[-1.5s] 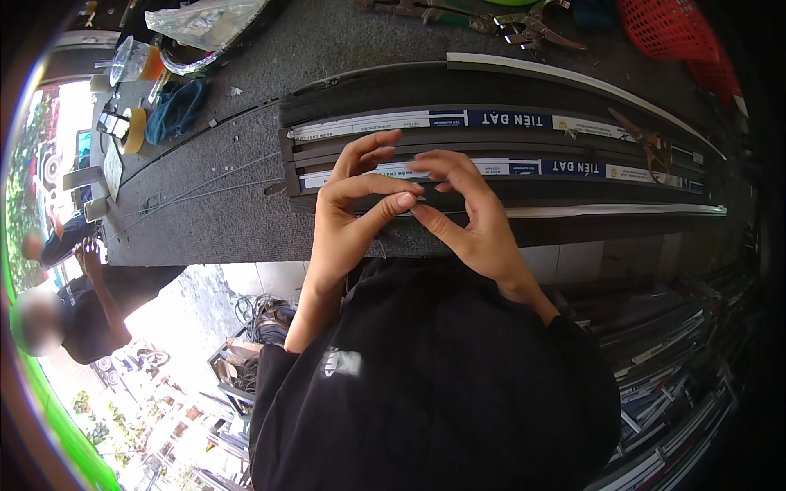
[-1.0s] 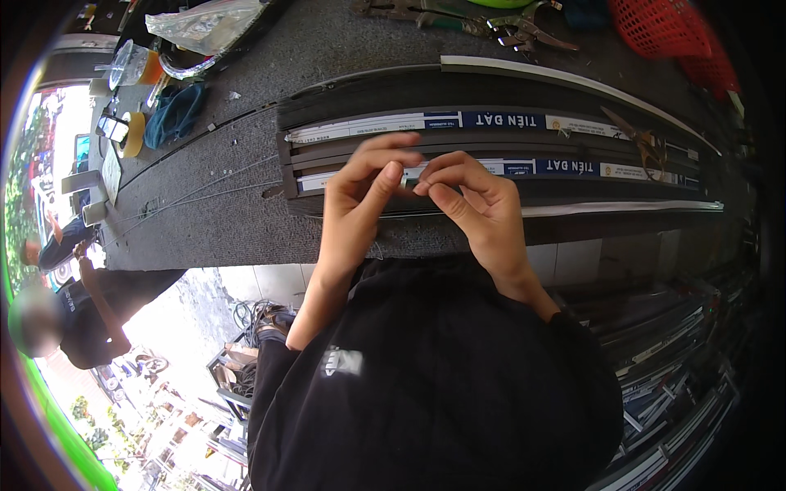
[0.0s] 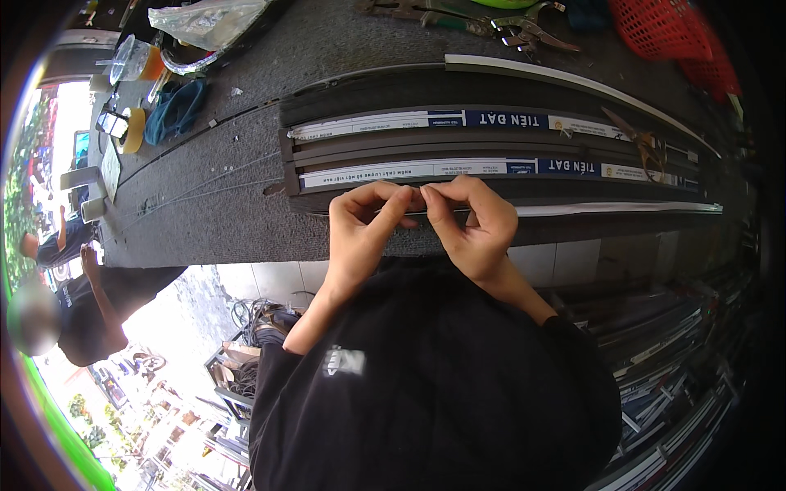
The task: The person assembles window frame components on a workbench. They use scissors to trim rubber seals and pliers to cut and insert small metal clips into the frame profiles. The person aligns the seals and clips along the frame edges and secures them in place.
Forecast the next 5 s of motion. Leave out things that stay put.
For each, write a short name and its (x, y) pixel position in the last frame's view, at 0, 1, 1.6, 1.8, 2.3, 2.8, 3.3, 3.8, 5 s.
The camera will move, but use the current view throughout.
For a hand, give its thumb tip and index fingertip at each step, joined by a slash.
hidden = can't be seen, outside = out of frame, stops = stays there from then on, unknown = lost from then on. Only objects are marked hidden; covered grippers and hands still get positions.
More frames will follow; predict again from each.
small metal clip: (416, 193) (391, 184) (405, 191) (410, 193) (423, 199) (419, 216) (420, 229) hidden (432, 220)
thin gray cord: hidden (414, 186) (417, 195) (419, 198) (422, 206) (403, 208) (416, 216) (410, 237) (426, 220)
left hand: (405, 195)/(416, 200) (383, 188)/(387, 178) (440, 219)/(447, 204) (415, 220)/(431, 212) (404, 199)/(424, 183) (390, 191)/(386, 194) (404, 215)/(392, 214) (443, 245)/(451, 228) (432, 219)/(417, 211)
right hand: (421, 193)/(428, 191) (430, 203)/(431, 184) (440, 191)/(424, 191) (432, 203)/(425, 214) (431, 211)/(430, 210) (425, 217)/(421, 216) (432, 234)/(427, 203) (451, 208)/(438, 220) (437, 221)/(435, 227)

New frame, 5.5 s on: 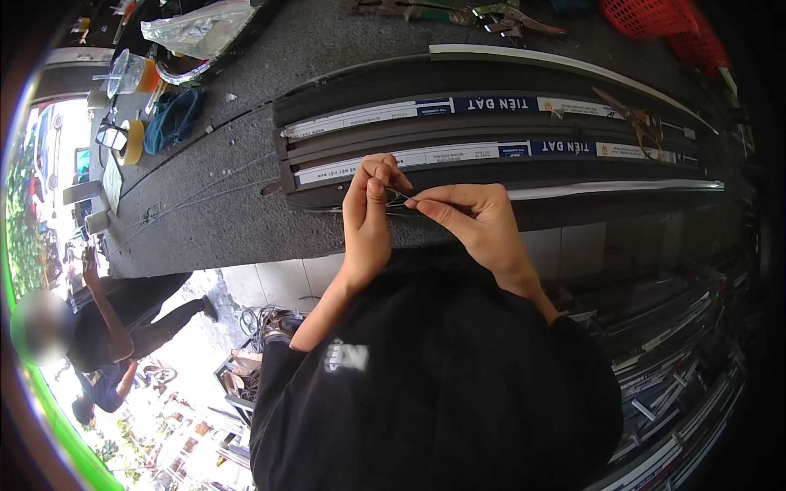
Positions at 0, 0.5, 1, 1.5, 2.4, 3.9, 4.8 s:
long white strip edging the pleated mesh: (582, 188) (582, 188) (582, 188) (582, 188) (582, 188) (551, 193) (530, 196)
small metal clip: (409, 200) (409, 193) (464, 153) (389, 207) (429, 208) (370, 176) (410, 195)
thin gray cord: (397, 196) (397, 187) (402, 198) (434, 172) (379, 203) (377, 212) (307, 213)
small black plastic end piece: hidden hidden (355, 218) (348, 237) hidden (275, 216) (275, 216)
left hand: (376, 176)/(396, 180) (416, 198)/(414, 170) (304, 195)/(303, 197) (359, 234)/(351, 233) (308, 195)/(295, 180) (363, 184)/(359, 177) (398, 199)/(398, 194)
right hand: (420, 207)/(411, 200) (419, 198)/(408, 188) (456, 152)/(464, 122) (388, 213)/(398, 214) (417, 219)/(429, 198) (519, 200)/(510, 208) (438, 214)/(437, 195)

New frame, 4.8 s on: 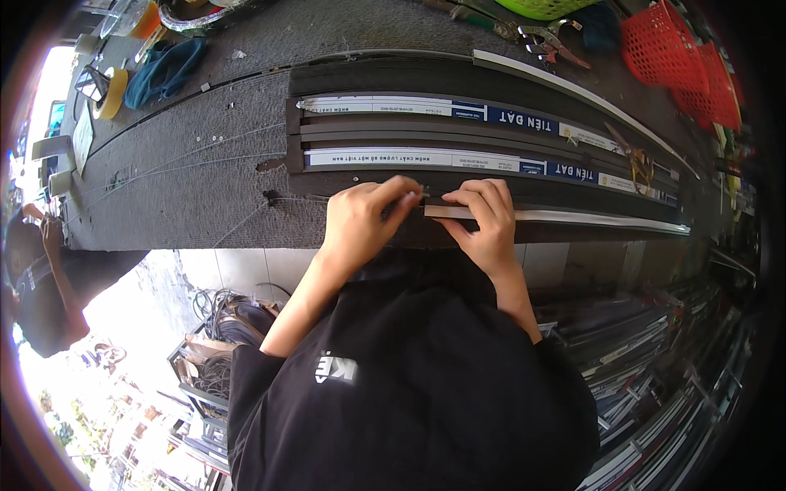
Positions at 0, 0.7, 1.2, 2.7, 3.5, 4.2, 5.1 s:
long white strip edging the pleated mesh: (577, 218) (580, 220) (580, 219) (585, 218) (586, 216) (544, 204) (519, 206)
thin gray cord: (307, 198) (313, 203) (321, 198) (305, 201) (327, 201) hidden hidden
left hand: (408, 196)/(409, 191) (407, 207)/(402, 200) (409, 215)/(412, 207) (403, 209)/(400, 204) (422, 214)/(416, 204) (372, 190)/(354, 153) (317, 123)/(315, 98)
right hand: (443, 217)/(450, 198) (439, 215)/(448, 196) (441, 216)/(445, 198) (441, 215)/(441, 196) (441, 214)/(443, 196) (444, 207)/(453, 183) (453, 210)/(455, 178)

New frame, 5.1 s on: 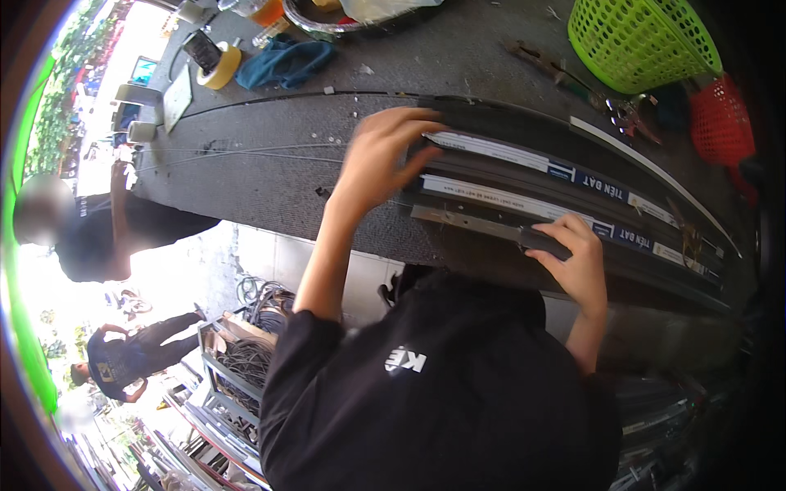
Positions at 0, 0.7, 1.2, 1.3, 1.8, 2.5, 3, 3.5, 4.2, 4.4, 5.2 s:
long white strip edging the pleated mesh: (589, 258) (581, 259) (558, 254) (554, 255) (551, 252) (585, 275) (592, 268) (538, 264) (558, 251) (559, 250) (576, 260)
small black plastic end piece: (333, 204) (333, 204) (333, 204) (333, 204) (333, 204) (333, 204) (333, 204) (333, 204) (377, 215) (396, 209) (385, 205)
left hand: (433, 152)/(436, 130) (491, 204)/(512, 194) (503, 206)/(518, 192) (504, 207)/(518, 192) (506, 205)/(521, 190) (480, 268)/(518, 210) (467, 246)/(496, 197) (429, 226)/(400, 190) (387, 226)/(379, 198) (393, 219)/(389, 198) (475, 256)/(493, 239)
right hand: (531, 254)/(538, 226) (452, 251)/(453, 225) (413, 239)/(415, 216) (414, 237)/(414, 213) (416, 231)/(407, 207) (640, 287)/(650, 300) (671, 276)/(686, 286) (697, 230)/(696, 227) (582, 222)/(583, 211) (450, 244)/(446, 215) (684, 236)/(686, 225)

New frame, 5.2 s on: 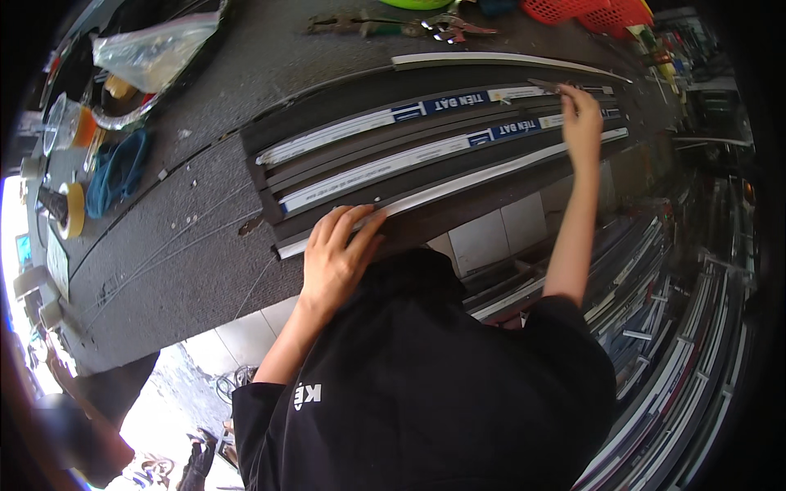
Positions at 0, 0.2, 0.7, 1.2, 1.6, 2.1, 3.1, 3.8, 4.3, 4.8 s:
gold-handled scissors: (559, 90) (564, 91) (617, 99) (322, 328) (230, 300) (238, 290) (255, 282) hidden hidden (260, 293)
long white strip edging the pleated mesh: (473, 180) (467, 173) (470, 167) (339, 156) (351, 159) (370, 165) (381, 190) hidden hidden (449, 170)
left hand: (377, 239)/(382, 213) (362, 224)/(372, 200) (378, 211)/(348, 187) (406, 165)/(396, 170) (419, 167)/(420, 203) (431, 157)/(440, 194) (439, 186)/(425, 218) (448, 158)/(466, 154) (380, 91)/(397, 78) (417, 197)/(435, 193)
right hand: (565, 96)/(562, 86) (584, 105)/(581, 89) (619, 120)/(627, 107) (246, 324)/(264, 329) (253, 345)/(205, 332) (269, 338)/(211, 318) (289, 309)/(220, 297) (263, 221)/(243, 229) (273, 194)/(255, 204) (270, 300)/(228, 308)

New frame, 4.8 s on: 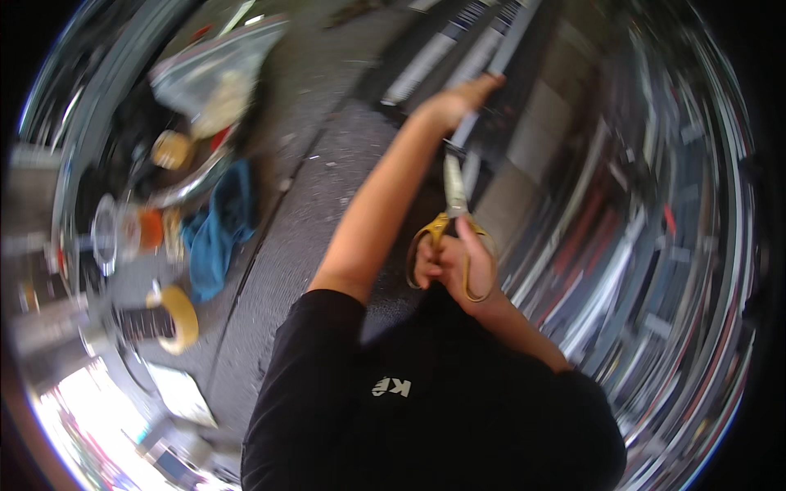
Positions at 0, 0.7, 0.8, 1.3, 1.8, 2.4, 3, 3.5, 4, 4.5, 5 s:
gold-handled scissors: (456, 211) (452, 224) (454, 219) (456, 188) (456, 180) (455, 178) (523, 280) (570, 31) outside (443, 25) (443, 25)
long white strip edging the pleated mesh: (494, 68) (472, 108) (472, 108) (471, 112) (474, 119) (475, 120) (484, 102) (529, 66) (506, 72) stops
thin gray cord: hidden hidden hidden hidden hidden hidden (453, 172) hidden hidden hidden (431, 193)
small black plastic end piece: (433, 181) (433, 181) (433, 181) (433, 181) (433, 181) (433, 181) (433, 181) (433, 181) (430, 192) (428, 202) (426, 218)
left hand: (500, 80)/(502, 82) (498, 68)/(514, 104) (497, 67)/(513, 104) (499, 71)/(509, 105) (497, 68)/(518, 107) (490, 69)/(488, 89) (512, 94)/(485, 82) (496, 154)/(501, 112) (478, 151)/(456, 118) (434, 207)/(417, 198) (443, 229)/(414, 210)
right hand: (468, 209)/(429, 258) (474, 221)/(434, 281) (476, 217)/(436, 275) (482, 185)/(421, 240) (491, 185)/(413, 225) (427, 206)/(423, 211) (545, 300)/(506, 310) (553, 28)/(548, 34) (533, 6)/outside (469, 70)/(450, 54) (466, 141)/(446, 129)

